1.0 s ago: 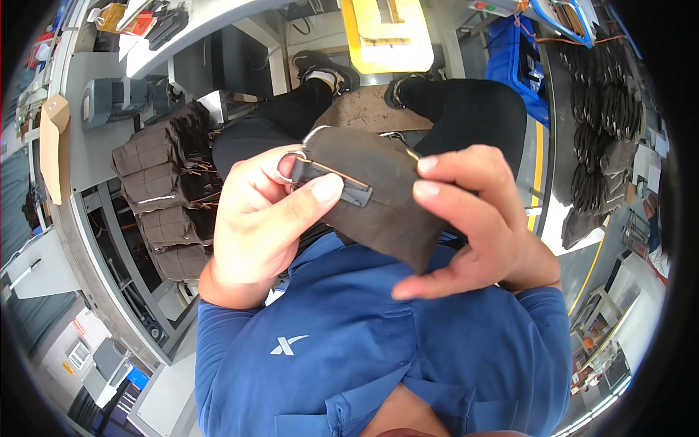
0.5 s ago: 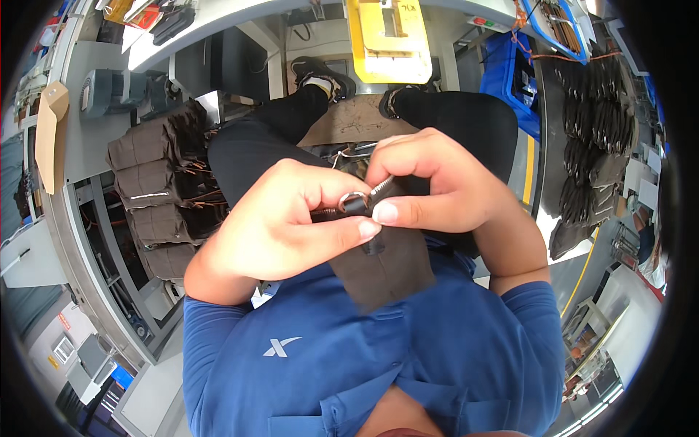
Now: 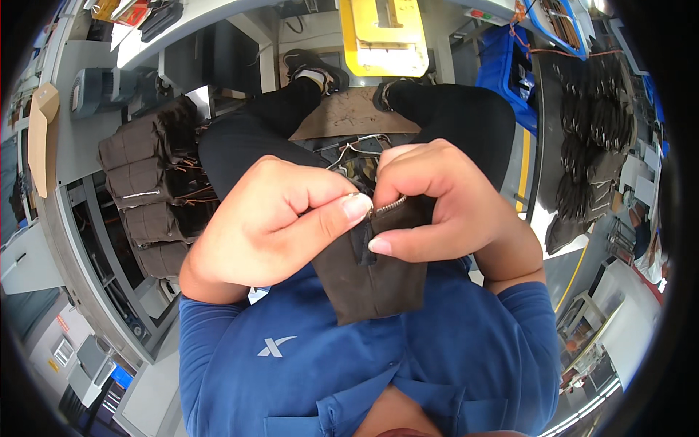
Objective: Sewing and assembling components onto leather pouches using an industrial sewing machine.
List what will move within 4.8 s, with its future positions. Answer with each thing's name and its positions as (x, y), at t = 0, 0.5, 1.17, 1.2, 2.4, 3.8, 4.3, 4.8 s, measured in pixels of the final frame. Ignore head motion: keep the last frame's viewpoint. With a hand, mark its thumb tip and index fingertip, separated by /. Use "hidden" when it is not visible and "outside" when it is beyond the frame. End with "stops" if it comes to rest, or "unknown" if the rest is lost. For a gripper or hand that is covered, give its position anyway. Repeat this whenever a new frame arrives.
dark brown zippered pouch with plaid lining: (369, 246) (371, 250) (372, 246) (372, 246) (390, 249) (344, 192) (376, 220) (317, 143)
left hand: (355, 206)/(352, 221) (355, 207)/(349, 225) (365, 204)/(353, 212) (366, 205)/(355, 212) (368, 252)/(371, 229) (263, 192)/(294, 150) (268, 220)/(301, 144) (212, 152)/(200, 123)
right hand: (383, 243)/(385, 213) (382, 248)/(387, 227) (394, 225)/(401, 218) (395, 225)/(401, 218) (411, 233)/(415, 219) (403, 255)/(405, 247) (394, 324)/(419, 340) (409, 183)/(402, 169)

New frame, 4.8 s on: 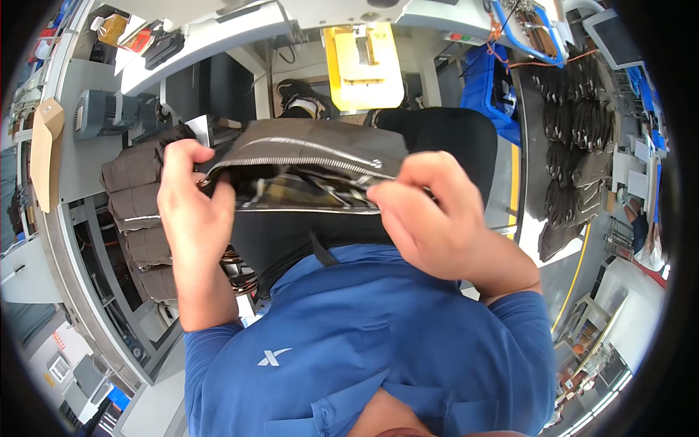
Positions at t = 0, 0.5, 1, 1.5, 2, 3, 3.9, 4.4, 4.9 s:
dark brown zippered pouch with plaid lining: (308, 169) (247, 178) (262, 206) (262, 203) (266, 204) (229, 183) outside (156, 241) (150, 204)
left hand: (213, 178)/(202, 152) (188, 233)/(186, 215) (222, 235)/(189, 202) (224, 218)/(217, 197) (229, 222)/(225, 221) (147, 252)/(161, 205) unknown
right hand: (391, 201)/(382, 188) (313, 197)/(308, 188) (290, 192)/(281, 155) (260, 200)/(243, 171) (299, 237)/(270, 202) (279, 163)/(277, 156) (280, 186)/(275, 173) (310, 187)/(308, 174) (374, 162)/(375, 151)

